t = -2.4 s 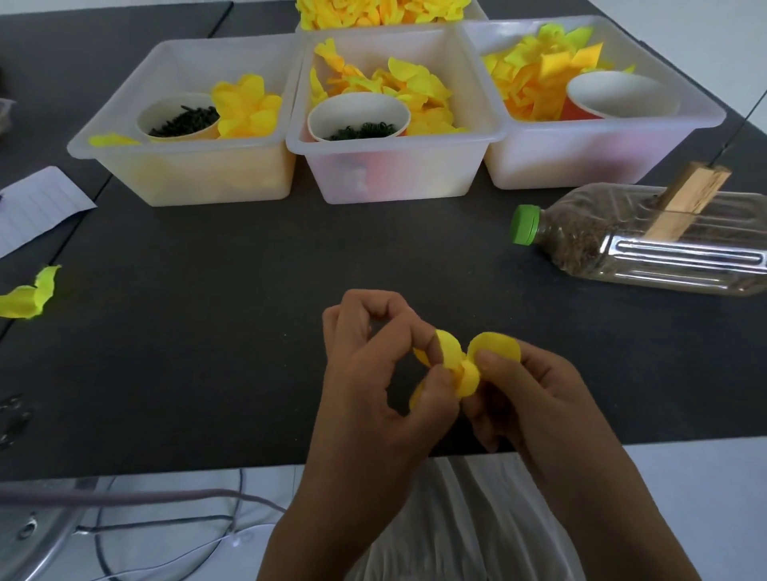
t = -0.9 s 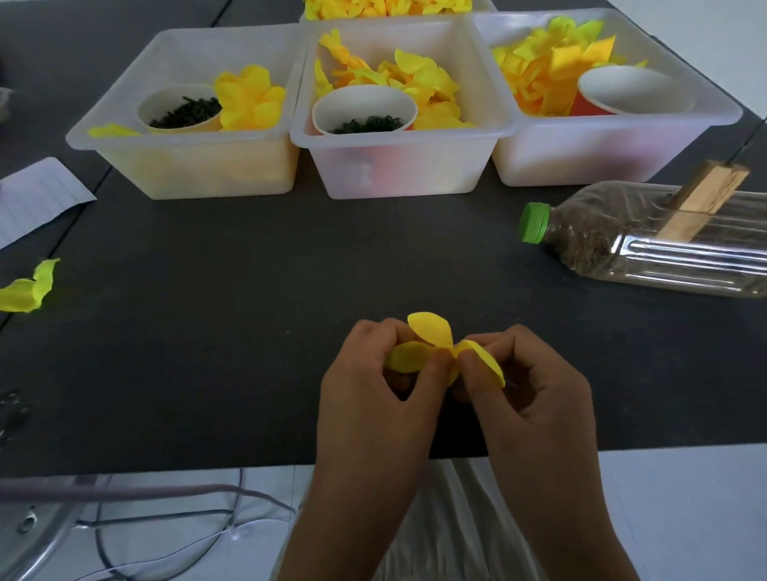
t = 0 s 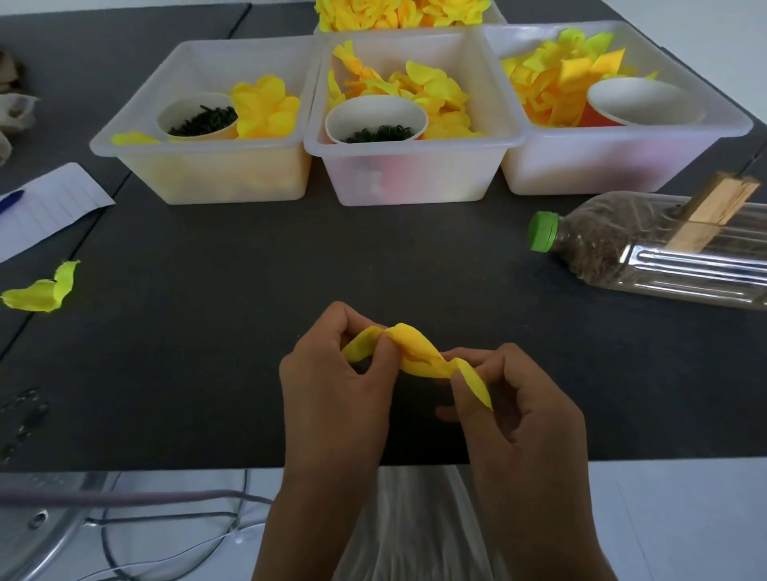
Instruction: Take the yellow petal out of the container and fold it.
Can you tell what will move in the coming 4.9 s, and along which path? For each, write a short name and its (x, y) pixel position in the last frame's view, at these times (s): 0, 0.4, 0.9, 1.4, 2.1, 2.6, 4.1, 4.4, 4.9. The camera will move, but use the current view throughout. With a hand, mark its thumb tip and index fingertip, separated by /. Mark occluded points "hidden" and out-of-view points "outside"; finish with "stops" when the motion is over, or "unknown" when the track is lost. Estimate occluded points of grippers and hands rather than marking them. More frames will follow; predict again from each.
small yellow four-lobed petal: (393, 343) (439, 361) (316, 336) (346, 323) (355, 319) (376, 317) (402, 352) (393, 380) (404, 373)
small yellow four-lobed petal: (453, 371) (488, 383) (525, 365) (425, 340) (412, 336) (459, 336) (519, 359) (508, 369) (514, 373)
left hand: (395, 328)/(389, 341) (452, 361)/(440, 376) (317, 333)/(311, 346) (353, 314)/(354, 315) (352, 306)/(361, 323) (387, 312)/(385, 321) (348, 296)/(393, 305) (395, 317)/(403, 366) (394, 323)/(398, 366)
right hand: (454, 372)/(449, 385) (451, 357)/(456, 370) (520, 350)/(517, 379) (407, 319)/(409, 332) (400, 308)/(365, 324) (434, 298)/(400, 297) (466, 335)/(447, 371) (478, 345)/(441, 381) (479, 337)/(452, 371)

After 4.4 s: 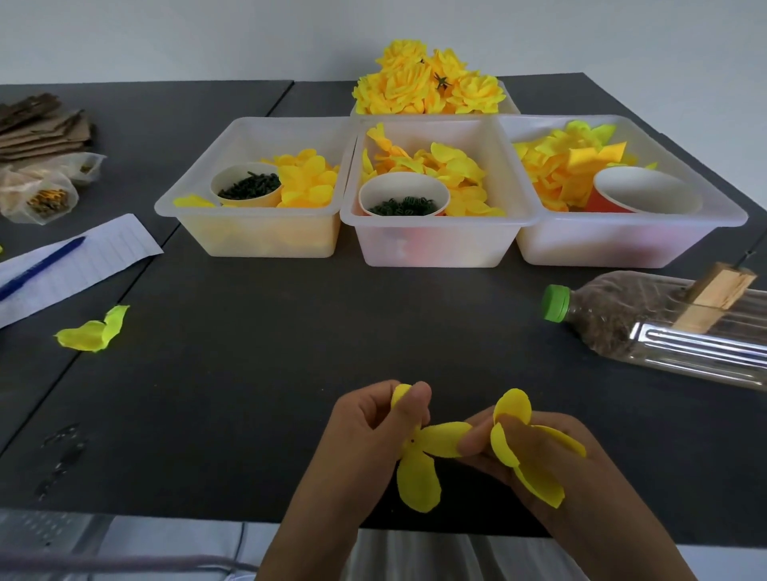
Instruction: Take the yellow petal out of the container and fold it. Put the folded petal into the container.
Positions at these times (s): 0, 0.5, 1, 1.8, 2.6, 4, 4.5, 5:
small yellow four-lobed petal: (418, 444) (428, 437) (418, 425) (442, 393) (425, 386) hidden hidden hidden
small yellow four-lobed petal: (527, 442) (533, 446) (530, 442) (538, 414) (512, 427) hidden hidden hidden
left hand: (423, 384)/(427, 430) (420, 389)/(421, 428) (413, 387)/(409, 420) (435, 410)/(409, 368) (417, 393)/(389, 353) unknown
right hand: (500, 418)/(462, 447) (501, 409)/(473, 439) (502, 412)/(464, 436) (506, 394)/(467, 404) (499, 404)/(459, 410) unknown

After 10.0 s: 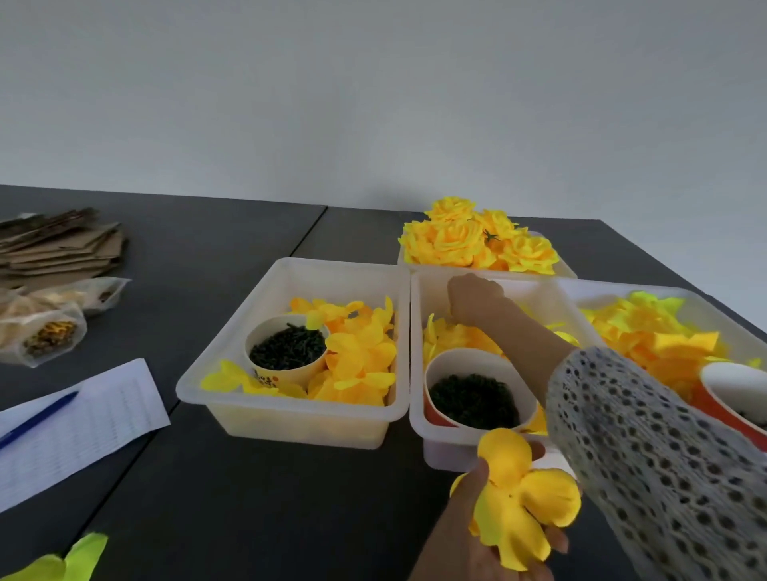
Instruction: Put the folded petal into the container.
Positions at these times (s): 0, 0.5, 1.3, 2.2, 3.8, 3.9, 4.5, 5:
stack of orange-yellow petals: hidden hidden (447, 320) (485, 295) (486, 319) (484, 315) (452, 289) (492, 302)
bunch of pale yellow petals: hidden (461, 259) (538, 285) (546, 345) (525, 325) (530, 329) (527, 307) (551, 353)
right hand: (450, 311)/(456, 297) (465, 241)/(468, 240) (576, 250)/(544, 265) (557, 293)/(530, 314) (516, 305)/(503, 310) (517, 298)/(496, 301) (555, 293)/(570, 331) (584, 288)/(622, 284)

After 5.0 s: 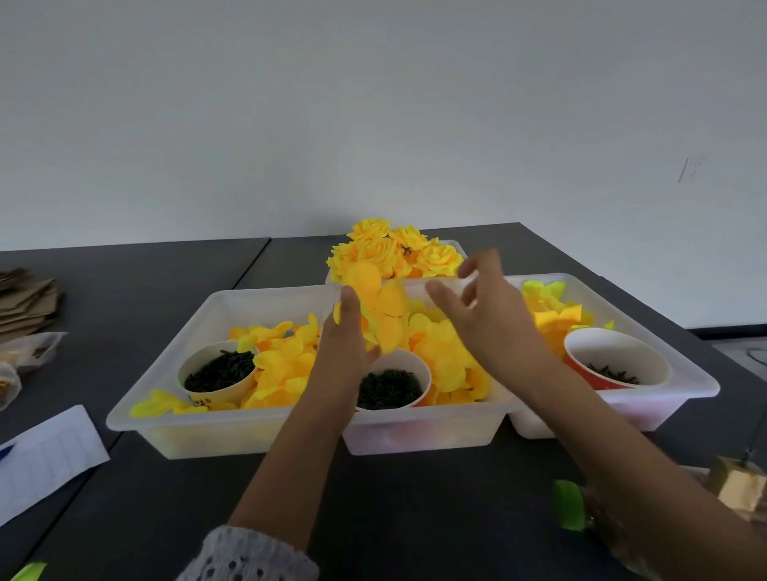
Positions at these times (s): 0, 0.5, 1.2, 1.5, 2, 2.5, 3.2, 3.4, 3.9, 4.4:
stack of orange-yellow petals: (375, 304) (364, 355) (314, 371) (356, 393) (396, 454) (412, 523) (431, 495) (424, 462) (401, 458) (397, 470)
left hand: (345, 282)/(355, 288) (351, 333)/(384, 340) (292, 362)/(309, 346) (345, 380)/(351, 379) (394, 427)/(395, 443) (415, 494)/(406, 512) (452, 500)/(460, 436) (436, 468)/(443, 407) (403, 452)/(420, 409) (385, 437)/(393, 431)
right hand: (427, 283)/(457, 276) (349, 355)/(378, 380) (420, 292)/(439, 299) (375, 367)/(377, 391) (411, 462)/(429, 482) (431, 533)/(437, 547) (439, 462)/(430, 509) (439, 459)/(421, 474) (410, 411)/(414, 453) (395, 437)/(409, 462)

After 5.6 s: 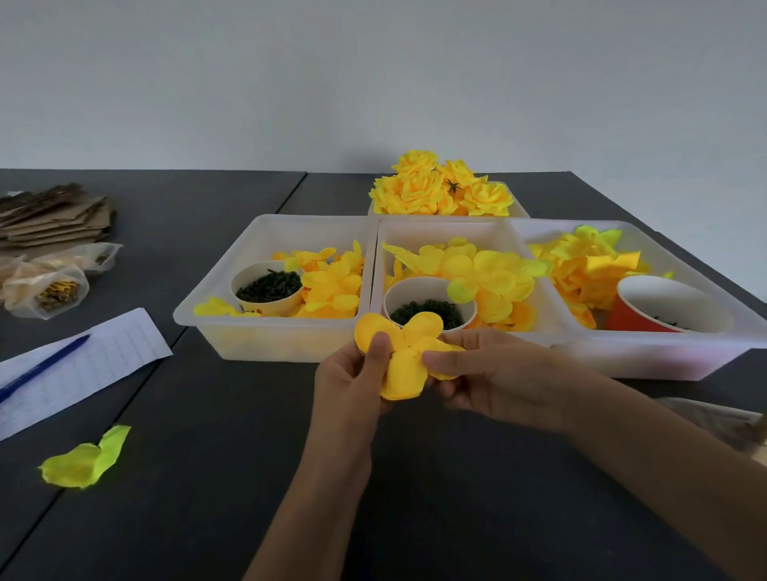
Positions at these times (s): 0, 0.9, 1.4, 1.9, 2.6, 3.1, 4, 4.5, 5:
stack of orange-yellow petals: (405, 352) (431, 368) (437, 377) (435, 382) (443, 406) (424, 395) (373, 388) (410, 401) (399, 391)
large yellow-green petal: hidden hidden hidden hidden (471, 387) (445, 375) (480, 274) (500, 277) hidden
large yellow-green petal: hidden hidden hidden hidden hidden hidden (375, 356) (428, 368) (431, 299)
left hand: (384, 333)/(401, 341) (424, 348)/(423, 344) (434, 377)/(447, 359) (433, 371)/(449, 373) (450, 383)/(452, 369) (413, 397)/(387, 349) (355, 376)/(366, 357) (393, 370)/(404, 370) (385, 388)/(373, 360)
right hand: (419, 359)/(406, 364) (446, 355)/(448, 391) (458, 334)/(445, 390) (453, 373)/(461, 355) (470, 375)/(495, 386) (458, 373)/(491, 402) (503, 234)/(481, 254) (409, 364)/(418, 351) (446, 271)/(453, 250)

